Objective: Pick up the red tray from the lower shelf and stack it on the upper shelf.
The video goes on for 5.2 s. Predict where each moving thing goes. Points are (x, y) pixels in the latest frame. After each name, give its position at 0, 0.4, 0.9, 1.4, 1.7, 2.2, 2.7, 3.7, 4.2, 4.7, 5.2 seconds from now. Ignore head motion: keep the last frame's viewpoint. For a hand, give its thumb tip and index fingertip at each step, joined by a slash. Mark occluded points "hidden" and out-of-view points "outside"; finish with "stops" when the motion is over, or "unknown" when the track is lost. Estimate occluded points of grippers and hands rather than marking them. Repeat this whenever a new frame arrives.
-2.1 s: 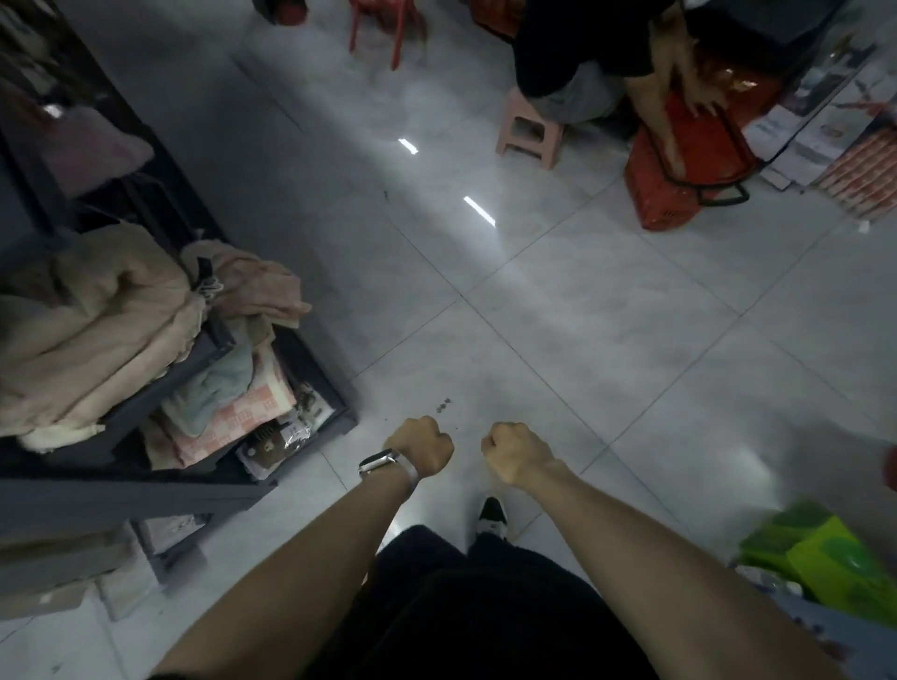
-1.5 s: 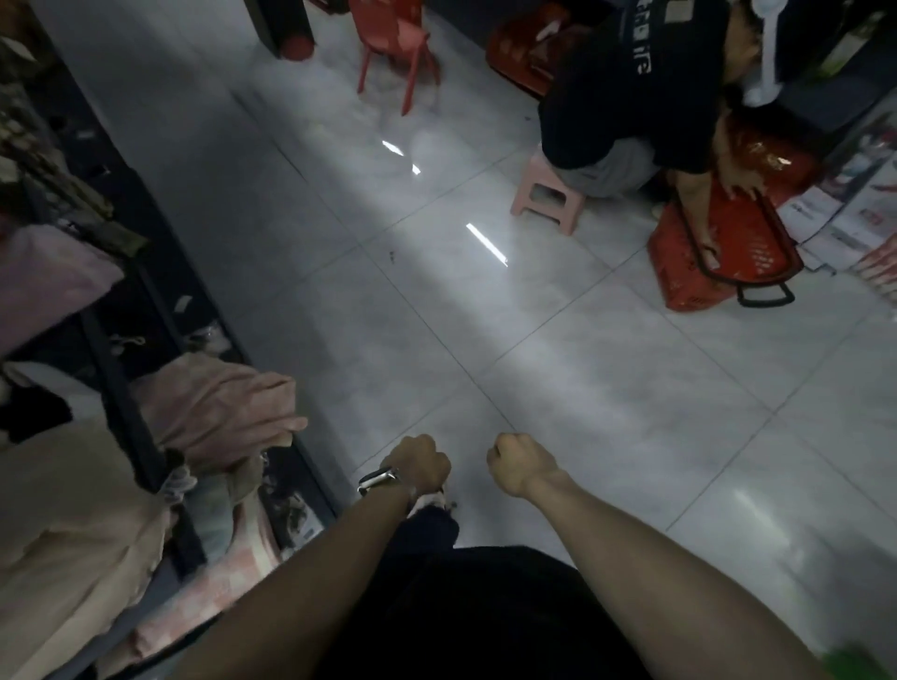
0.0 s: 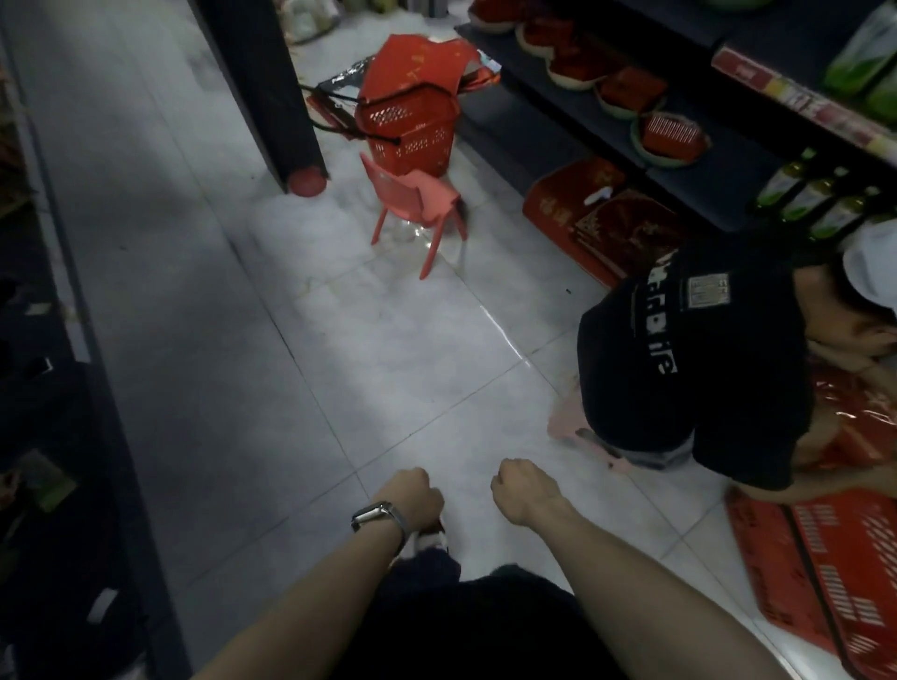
left hand: (427, 492)/(419, 501) (416, 365)/(406, 372) (436, 229)/(423, 235) (444, 149)/(441, 143) (450, 118)/(445, 127) (488, 87)/(481, 96) (522, 31)/(518, 41) (518, 101)/(522, 107) (519, 127)/(526, 128) (522, 80)/(531, 76) (530, 37)/(539, 30)
right hand: (502, 473)/(508, 482) (480, 361)/(486, 372) (488, 240)/(491, 252) (486, 168)/(489, 181) (493, 131)/(495, 144) (528, 95)/(529, 107) (550, 56)/(550, 65) (523, 119)/(529, 126) (525, 132)/(531, 139) (527, 86)/(538, 85) (541, 53)/(552, 48)

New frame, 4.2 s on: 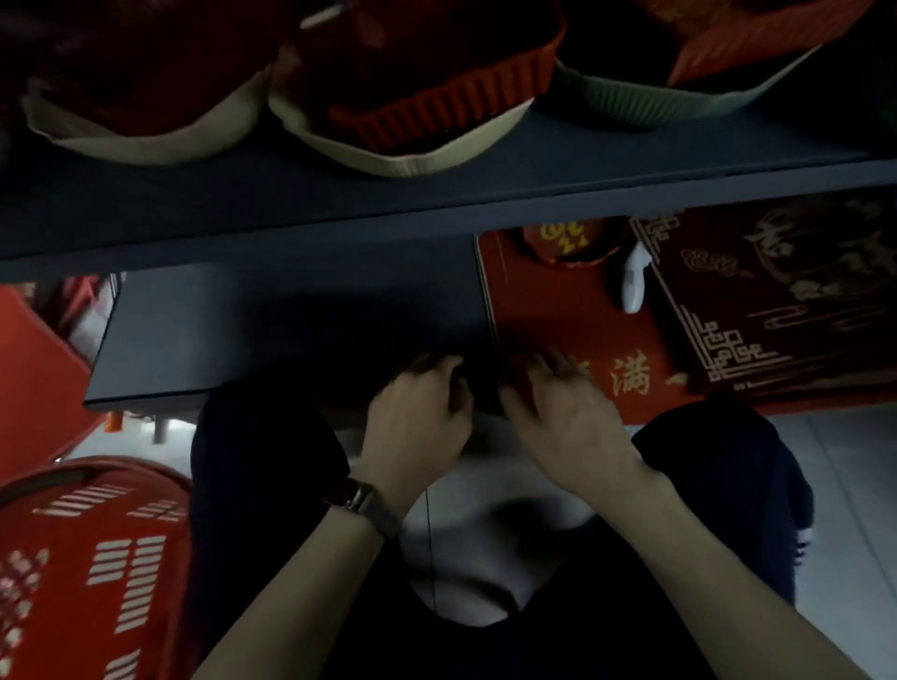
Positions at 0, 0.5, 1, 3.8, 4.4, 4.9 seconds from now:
left hand: (460, 382)/(464, 359) (451, 330)/(451, 269) (282, 88)/outside unknown
right hand: (506, 385)/(513, 367) (519, 336)/(530, 276) (523, 130)/(529, 33) unknown

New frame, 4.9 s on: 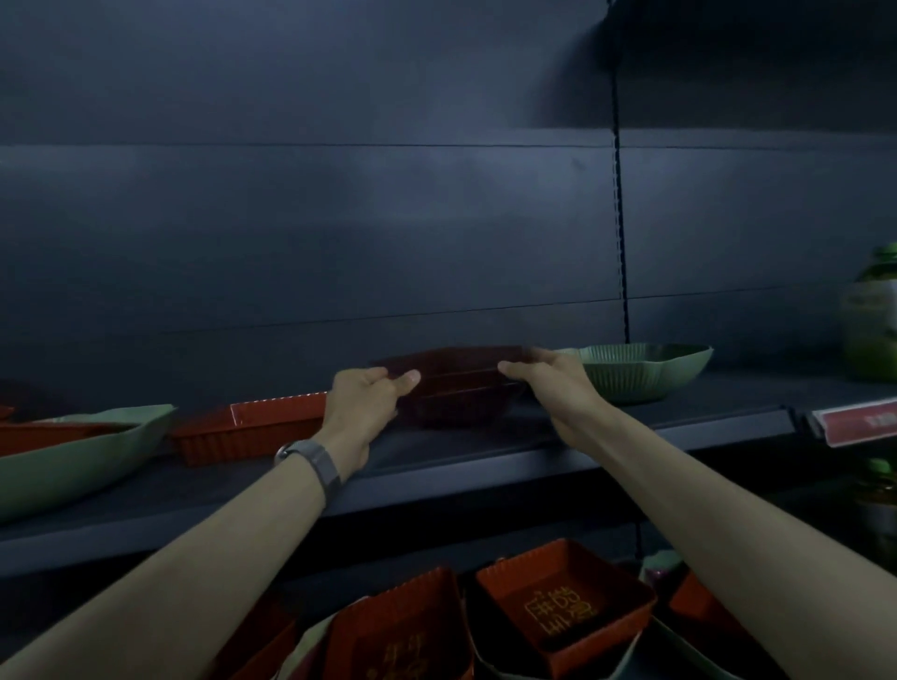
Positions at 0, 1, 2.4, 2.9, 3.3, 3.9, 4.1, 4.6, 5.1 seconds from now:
translucent dark red faceted bowl: (457, 376) (444, 395) (433, 402) stops
red ribbed square tray: (399, 638) (399, 638) (398, 658) (403, 653) (400, 658) outside outside outside (212, 509)
left hand: (423, 362)/(390, 365) (418, 396)/(379, 392) outside outside outside outside outside outside outside
right hand: (495, 364)/(505, 351) (485, 382)/(490, 392) outside/(468, 651) outside/(450, 670) outside outside outside outside (321, 558)/(328, 533)

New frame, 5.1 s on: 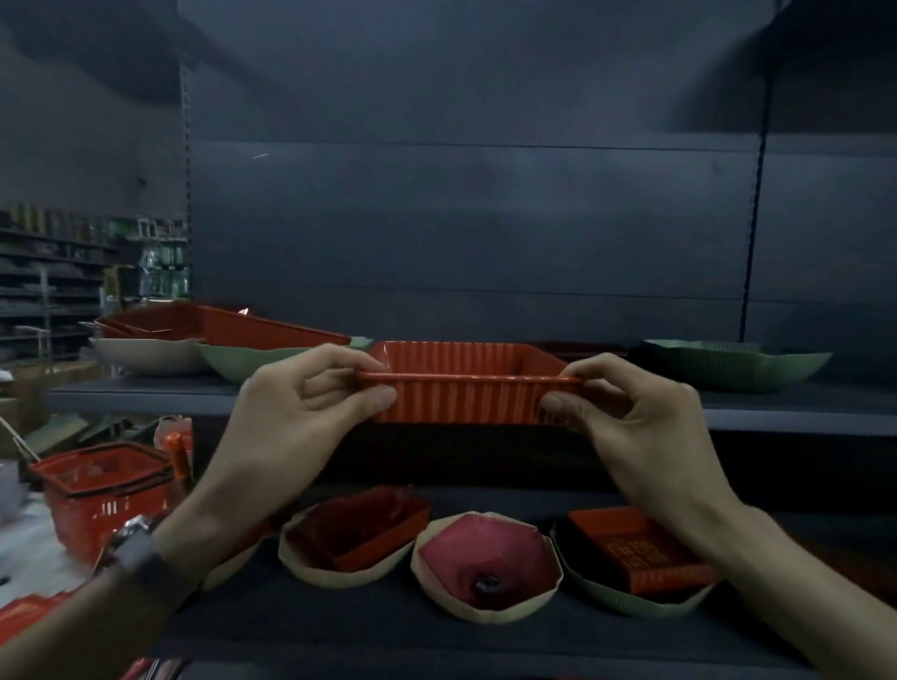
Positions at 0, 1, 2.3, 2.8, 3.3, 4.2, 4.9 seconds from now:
red ribbed square tray: (465, 383) (425, 323) (433, 344) (426, 345) (417, 345) stops
red ribbed square tray: (266, 331) (266, 331) (266, 331) (266, 331) (266, 331) (272, 334) (280, 318)
left hand: (391, 401)/(388, 374) (376, 324)/(380, 323) (386, 342)/(384, 340) (381, 338)/(382, 344) (370, 333)/(374, 333) (231, 296)/(232, 296) (241, 319)/(230, 326)
right hand: (547, 405)/(553, 393) (470, 325)/(477, 325) (481, 355)/(487, 355) (482, 357)/(489, 358) (457, 349)/(465, 343) (316, 325)/(327, 342) (329, 320)/(331, 322)

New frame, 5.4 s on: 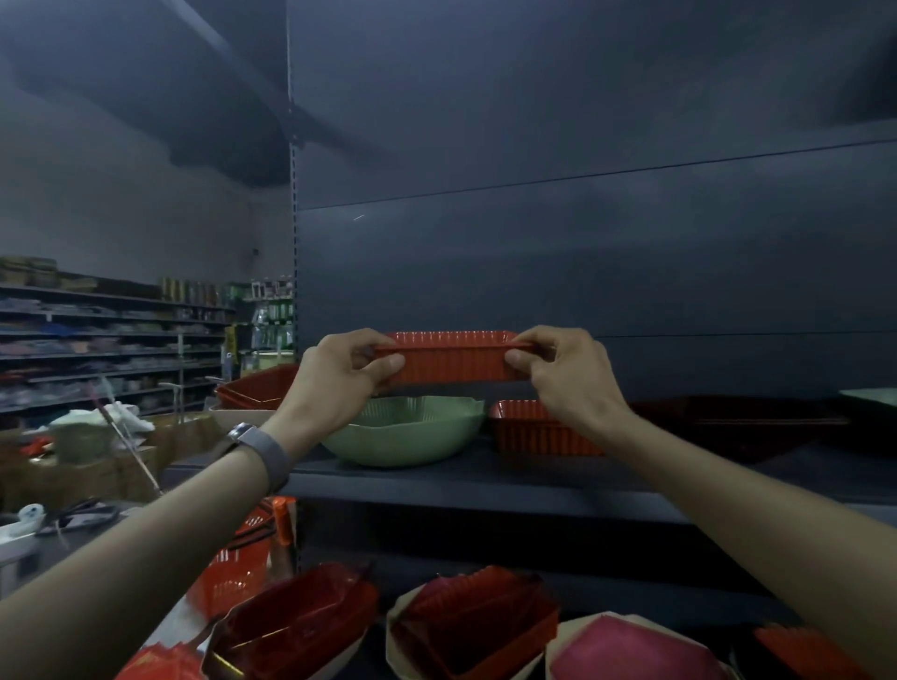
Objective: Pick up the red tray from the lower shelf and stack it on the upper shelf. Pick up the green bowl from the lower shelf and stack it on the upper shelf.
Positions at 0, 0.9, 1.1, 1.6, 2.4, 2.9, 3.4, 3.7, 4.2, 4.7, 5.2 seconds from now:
red ribbed square tray: (454, 356) (557, 397) (555, 400) (556, 410) (556, 413) (573, 413) stops
green scalloped bowl: (406, 430) (406, 430) (406, 430) (406, 430) (406, 430) (406, 430) (401, 436) (393, 435) (391, 437) (398, 382) (493, 364)
left hand: (398, 358)/(400, 352) (502, 391)/(502, 396) (502, 394)/(500, 397) (505, 399)/(498, 395) (496, 411)/(492, 403) (474, 400)/(479, 381) (334, 410)/(330, 401) (331, 415)/(331, 421) (324, 413)/(332, 420) (330, 393)/(323, 377) (476, 407)/(381, 335)
right hand: (511, 351)/(508, 349) (605, 387)/(609, 393) (601, 386)/(606, 391) (599, 399)/(619, 404) (625, 422)/(626, 424) (566, 410)/(576, 407) (451, 420)/(469, 397) (440, 416)/(471, 421) (433, 427)/(466, 429) (453, 407)/(482, 398) (541, 394)/(569, 384)

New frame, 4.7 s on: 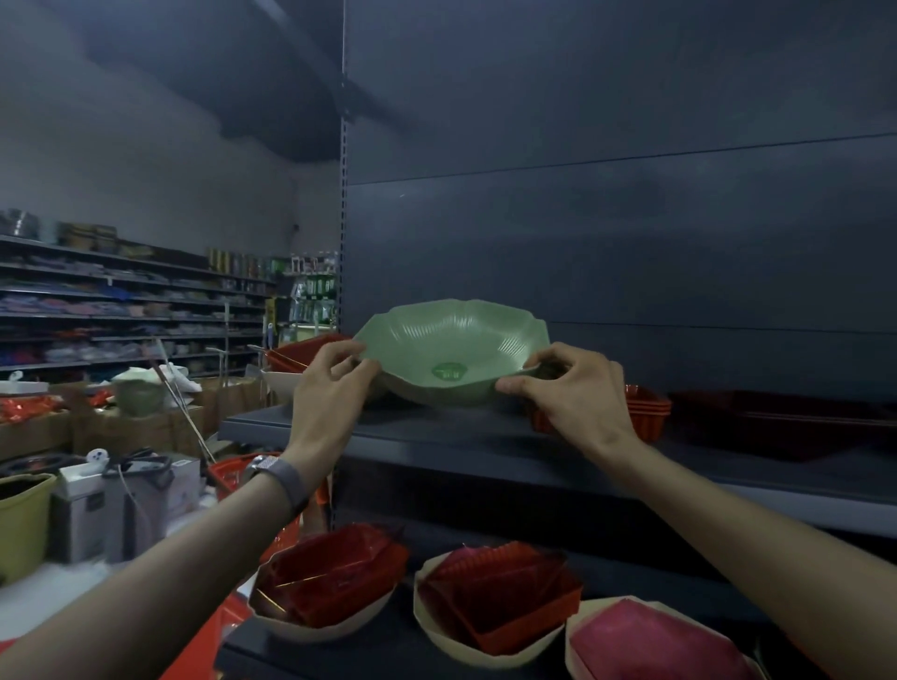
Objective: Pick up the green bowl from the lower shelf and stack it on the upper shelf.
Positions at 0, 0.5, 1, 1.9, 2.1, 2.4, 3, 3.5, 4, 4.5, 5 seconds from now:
green scalloped bowl: (450, 351) (545, 337) (788, 324) outside outside outside outside outside outside outside outside
left hand: (379, 360)/(372, 344) (520, 380)/(428, 308) (700, 385)/(634, 346) outside outside outside outside outside outside outside outside
right hand: (496, 381)/(524, 375) (586, 373)/(614, 365) (797, 362)/(828, 348) outside outside outside outside outside outside outside outside

